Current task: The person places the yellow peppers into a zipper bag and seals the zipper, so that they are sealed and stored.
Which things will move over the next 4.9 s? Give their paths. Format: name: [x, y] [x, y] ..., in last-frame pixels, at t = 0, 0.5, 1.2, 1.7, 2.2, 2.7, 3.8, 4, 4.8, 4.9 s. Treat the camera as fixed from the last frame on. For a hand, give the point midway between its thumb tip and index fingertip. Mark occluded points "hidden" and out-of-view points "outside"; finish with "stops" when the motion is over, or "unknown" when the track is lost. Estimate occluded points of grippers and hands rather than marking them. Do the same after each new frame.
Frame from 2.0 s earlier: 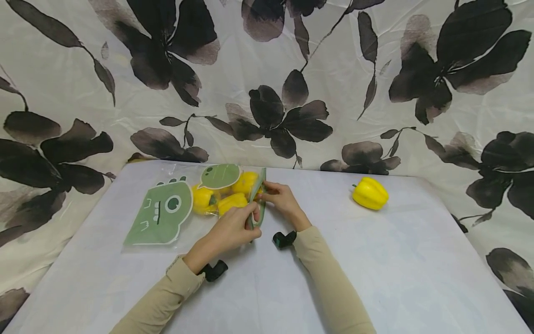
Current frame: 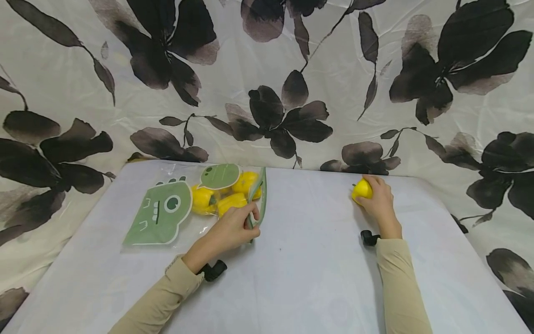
yellow bell pepper: [365, 192] [360, 175] [304, 166] [268, 201] [264, 207] [263, 207] [253, 208] [252, 209] [241, 206] [241, 206]
right hand: [352, 186] [350, 167] [299, 162] [263, 197] [254, 206] [260, 206] [260, 199] [259, 201] [256, 209] [256, 209]

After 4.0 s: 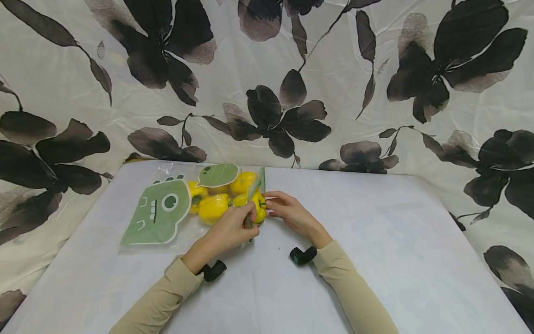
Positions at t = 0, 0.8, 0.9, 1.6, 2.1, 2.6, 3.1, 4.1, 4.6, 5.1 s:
yellow bell pepper: [251, 207] [240, 204] [240, 204] [234, 199] [232, 199] [231, 198] [235, 204] stops
left hand: [247, 225] [250, 226] [250, 226] [249, 225] [248, 225] [248, 224] [248, 221] [241, 237] [241, 242] [245, 243]
right hand: [258, 199] [255, 208] [255, 208] [248, 199] [248, 194] [245, 196] [259, 209] [248, 242] [246, 246] [250, 238]

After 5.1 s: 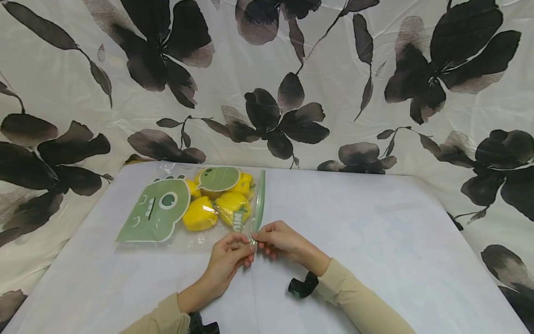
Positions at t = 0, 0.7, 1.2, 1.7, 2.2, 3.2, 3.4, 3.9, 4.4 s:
clear zipper bag with green cartoon print: [193, 207] [194, 207] [195, 206] [196, 207] [196, 206] [196, 207] [196, 206] [202, 207] [259, 204]
right hand: [250, 239] [253, 190] [254, 172] [254, 202] [255, 208] [253, 209] [253, 209] [261, 208] [308, 202]

